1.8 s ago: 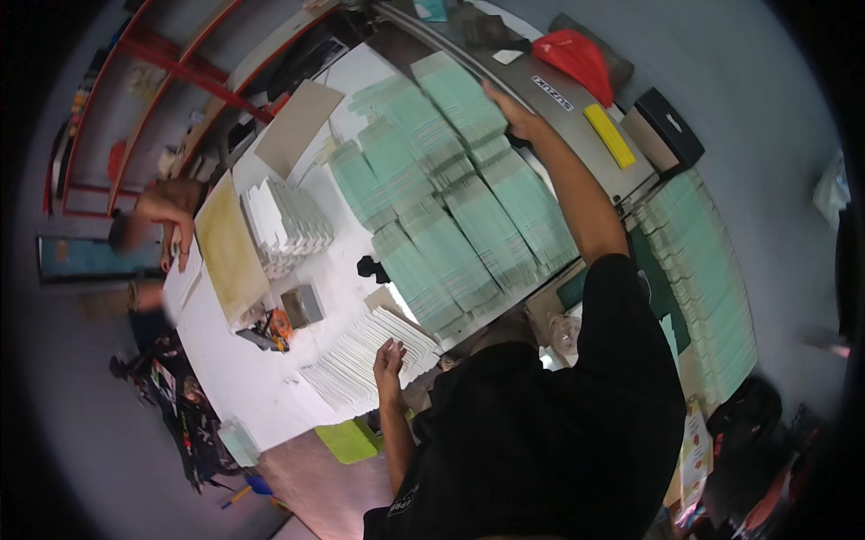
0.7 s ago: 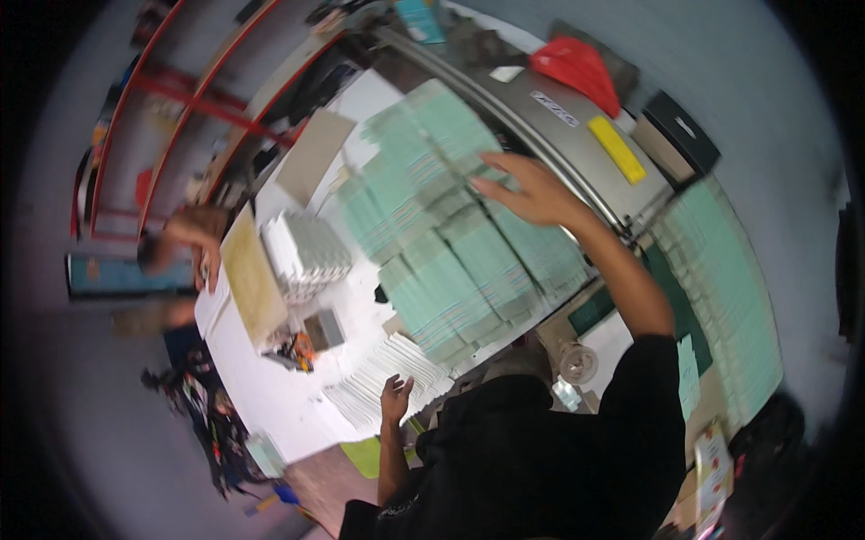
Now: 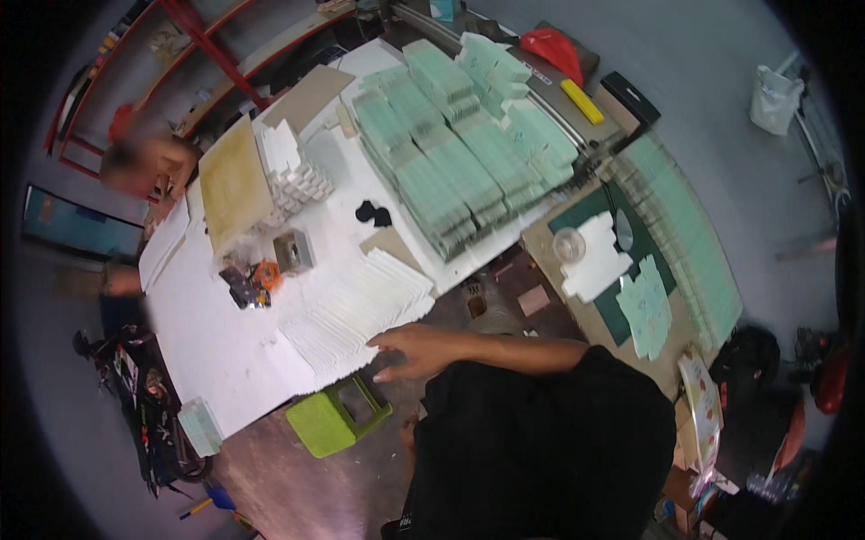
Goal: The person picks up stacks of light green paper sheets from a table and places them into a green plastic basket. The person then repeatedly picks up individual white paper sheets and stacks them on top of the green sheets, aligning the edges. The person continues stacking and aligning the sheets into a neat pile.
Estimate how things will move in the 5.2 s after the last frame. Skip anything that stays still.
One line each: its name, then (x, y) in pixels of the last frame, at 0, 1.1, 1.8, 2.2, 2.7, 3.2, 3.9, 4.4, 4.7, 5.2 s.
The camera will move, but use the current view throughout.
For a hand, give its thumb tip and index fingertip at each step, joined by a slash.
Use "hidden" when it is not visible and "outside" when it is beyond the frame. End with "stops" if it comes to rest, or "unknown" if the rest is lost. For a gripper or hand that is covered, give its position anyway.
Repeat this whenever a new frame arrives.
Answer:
stack of light green folded cartons: (200, 427) (200, 427) (200, 427) (200, 427) (200, 427) (200, 427) (208, 424) (230, 408) (244, 389) (244, 384)
lime green plastic stool: (328, 421) (328, 421) (328, 421) (328, 421) (328, 421) (318, 433) (295, 422) stops
left hand: (406, 410)/(412, 416) (376, 488)/(388, 488) (334, 488)/(333, 485) (299, 467)/(303, 466) (289, 449)/(290, 451) (248, 399)/(231, 388) (192, 425)/(182, 430) (214, 409)/(218, 409) (237, 400)/(222, 394) (248, 394)/(224, 387)
right hand: (380, 381)/(370, 343) (297, 478)/(289, 458) (305, 480)/(308, 456) (301, 463)/(307, 442) (312, 430)/(322, 418) (323, 410)/(332, 394) (292, 433)/(302, 420) (235, 412)/(247, 394) (241, 397)/(254, 368) (245, 396)/(256, 371)

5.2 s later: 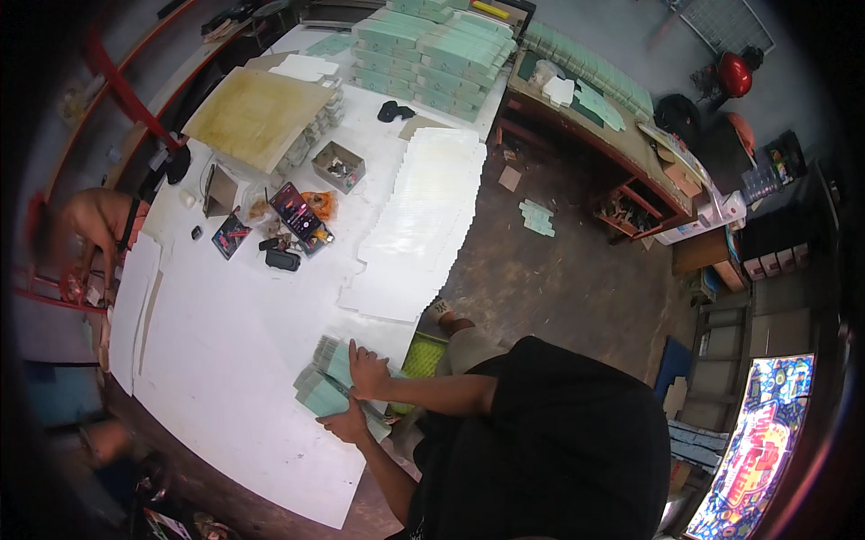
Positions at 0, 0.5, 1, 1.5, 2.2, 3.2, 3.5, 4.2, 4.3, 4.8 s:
stack of light green folded cartons: (341, 383) (363, 388) (457, 388) (443, 384) (439, 382) (407, 380) hidden hidden hidden hidden
left hand: (354, 394)/(315, 419) (355, 400)/(336, 415) (437, 407)/(437, 404) (441, 400)/(423, 400) (441, 399)/(427, 400) (396, 403)/(395, 406) (344, 402)/(343, 409) stops
right hand: (354, 393)/(352, 342) (367, 385)/(366, 340) (453, 364)/(455, 361) (449, 371)/(439, 348) (444, 373)/(449, 360) (418, 368)/(421, 355) (389, 367)/(393, 359) (377, 363)/(388, 359) (376, 363)/(388, 360) (379, 374)/(377, 356)

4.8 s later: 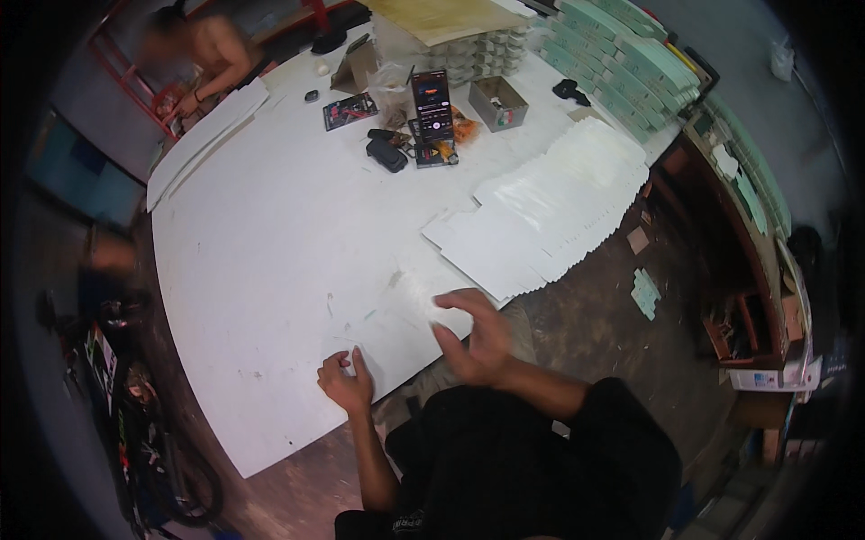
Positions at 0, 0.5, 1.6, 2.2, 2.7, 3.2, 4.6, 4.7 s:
green and white carton sheet: hidden hidden (431, 250) (414, 305) (395, 324) (395, 326) (393, 351) (393, 351)
green and white carton sheet: hidden hidden hidden hidden hidden (465, 262) (429, 287) (425, 296)
left hand: (356, 351)/(346, 356) (357, 352)/(348, 356) (356, 352)/(349, 358) (363, 353)/(353, 352) (393, 349)/(395, 313) (416, 334)/(404, 303) (414, 350)/(417, 316) (413, 351)/(416, 315)
right hand: (430, 327)/(444, 298) (575, 511)/(675, 538) (614, 415)/(624, 388) (427, 315)/(423, 296) (413, 309)/(415, 308) (421, 346)/(418, 325) (429, 311)/(433, 289) (426, 313)/(432, 294)

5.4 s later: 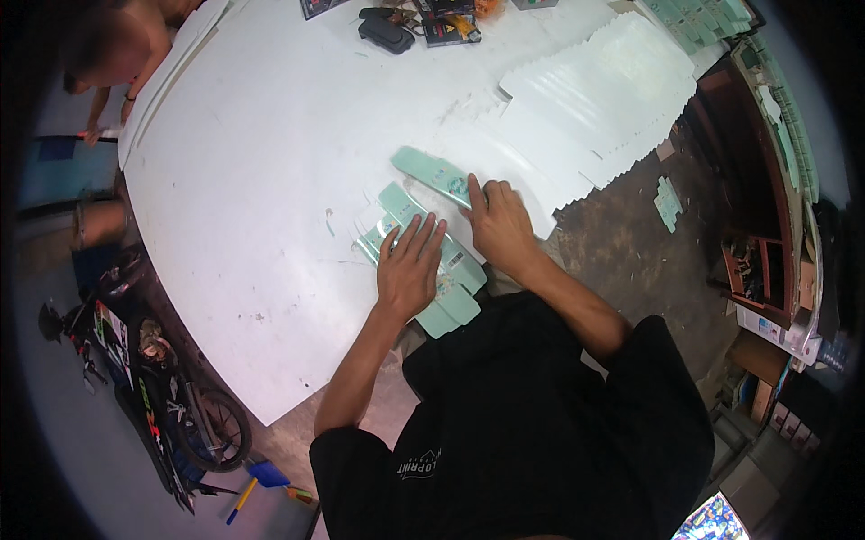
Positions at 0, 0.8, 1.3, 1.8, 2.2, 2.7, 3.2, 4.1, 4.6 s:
green and white carton sheet: (468, 186) (428, 253) hidden hidden hidden hidden hidden hidden hidden
green and white carton sheet: hidden (461, 184) (436, 250) hidden hidden hidden hidden hidden hidden
green and white carton sheet: hidden hidden (479, 183) (437, 227) (437, 237) hidden hidden hidden hidden
green and white carton sheet: hidden hidden hidden (517, 157) (515, 153) (431, 238) (436, 247) hidden hidden
green and white carton sheet: hidden hidden hidden hidden hidden (532, 154) (480, 179) hidden hidden
green and white carton sheet: hidden hidden hidden hidden hidden hidden hidden (450, 211) (437, 231)
left hand: (435, 260)/(444, 230) (439, 262)/(441, 225) (463, 326)/(452, 228) (431, 264)/(431, 217) (449, 269)/(449, 221) (440, 264)/(451, 219) (460, 261)/(458, 220) (466, 273)/(450, 215) (465, 265)/(450, 213)
right hand: (465, 207)/(469, 184) (454, 214)/(465, 184) (492, 217)/(498, 185) (452, 213)/(452, 200) (523, 189)/(532, 156) (453, 221)/(455, 205) (498, 197)/(494, 175) (480, 226)/(477, 219) (473, 244)/(470, 218)

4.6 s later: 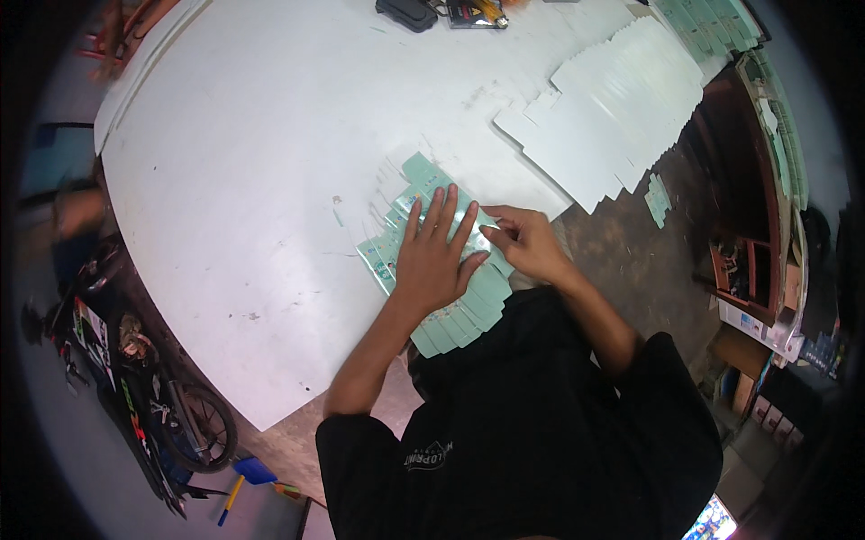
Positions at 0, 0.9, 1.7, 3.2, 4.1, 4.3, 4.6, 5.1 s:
green and white carton sheet: hidden hidden hidden (579, 133) (556, 143) (516, 159) (474, 215) (467, 211)
green and white carton sheet: hidden hidden hidden hidden hidden hidden (587, 131) (519, 163)
left hand: (483, 259)/(470, 204) (478, 272)/(484, 210) (480, 270)/(489, 211) (501, 276)/(499, 212) (512, 309)/(499, 208) (503, 268)/(496, 208) (480, 253)/(503, 203) (499, 245)/(506, 209)
right hand: (491, 237)/(486, 210) (526, 195)/(529, 174) (568, 174)/(576, 148) (586, 166)/(590, 139) (572, 174)/(578, 149) (519, 185)/(531, 152) (501, 209)/(501, 194) (523, 187)/(532, 154)

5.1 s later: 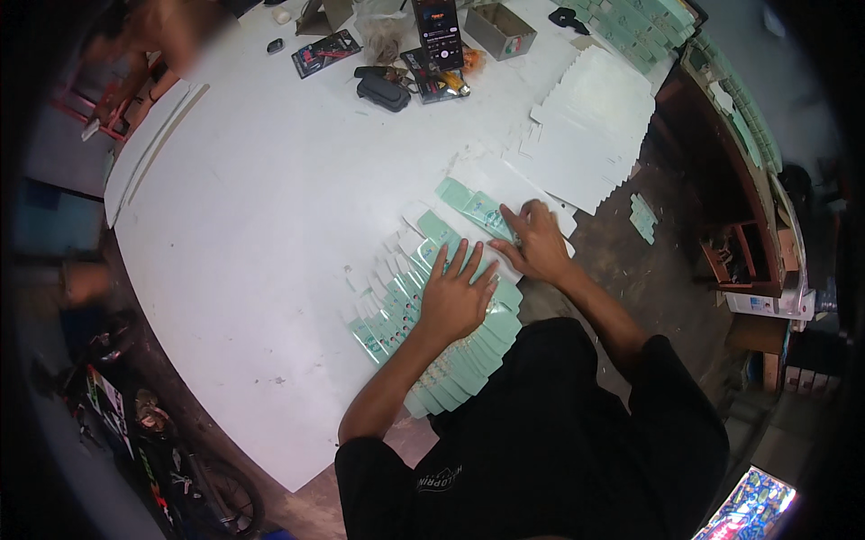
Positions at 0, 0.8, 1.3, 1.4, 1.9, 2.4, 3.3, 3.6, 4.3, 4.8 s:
green and white carton sheet: (500, 213) (468, 260) hidden hidden hidden hidden hidden hidden hidden hidden
green and white carton sheet: hidden (503, 197) (482, 257) (479, 260) hidden hidden hidden hidden hidden hidden
green and white carton sheet: hidden hidden hidden hidden (556, 172) (506, 206) hidden hidden hidden hidden
green and white carton sheet: hidden hidden hidden hidden hidden (566, 159) (483, 223) (473, 223) (461, 264) (456, 274)
green and white carton sheet: hidden hidden hidden hidden hidden hidden (565, 151) (565, 151) (565, 151) (501, 202)
left hand: (495, 288)/(496, 256) (495, 287)/(487, 248) (478, 291)/(501, 243) (479, 294)/(501, 247) (507, 305)/(487, 252) (480, 281)/(470, 242) (488, 280)/(462, 234) (484, 278)/(460, 234) (487, 283)/(471, 236) (485, 284)/(462, 241)
right hand: (508, 234)/(510, 203) (519, 221)/(517, 198) (540, 204)/(536, 201) (527, 223)/(520, 216) (508, 276)/(505, 260) (516, 228)/(513, 206) (495, 243)/(479, 220) (483, 253)/(478, 233) (483, 258)/(483, 248) (503, 217)/(504, 193)

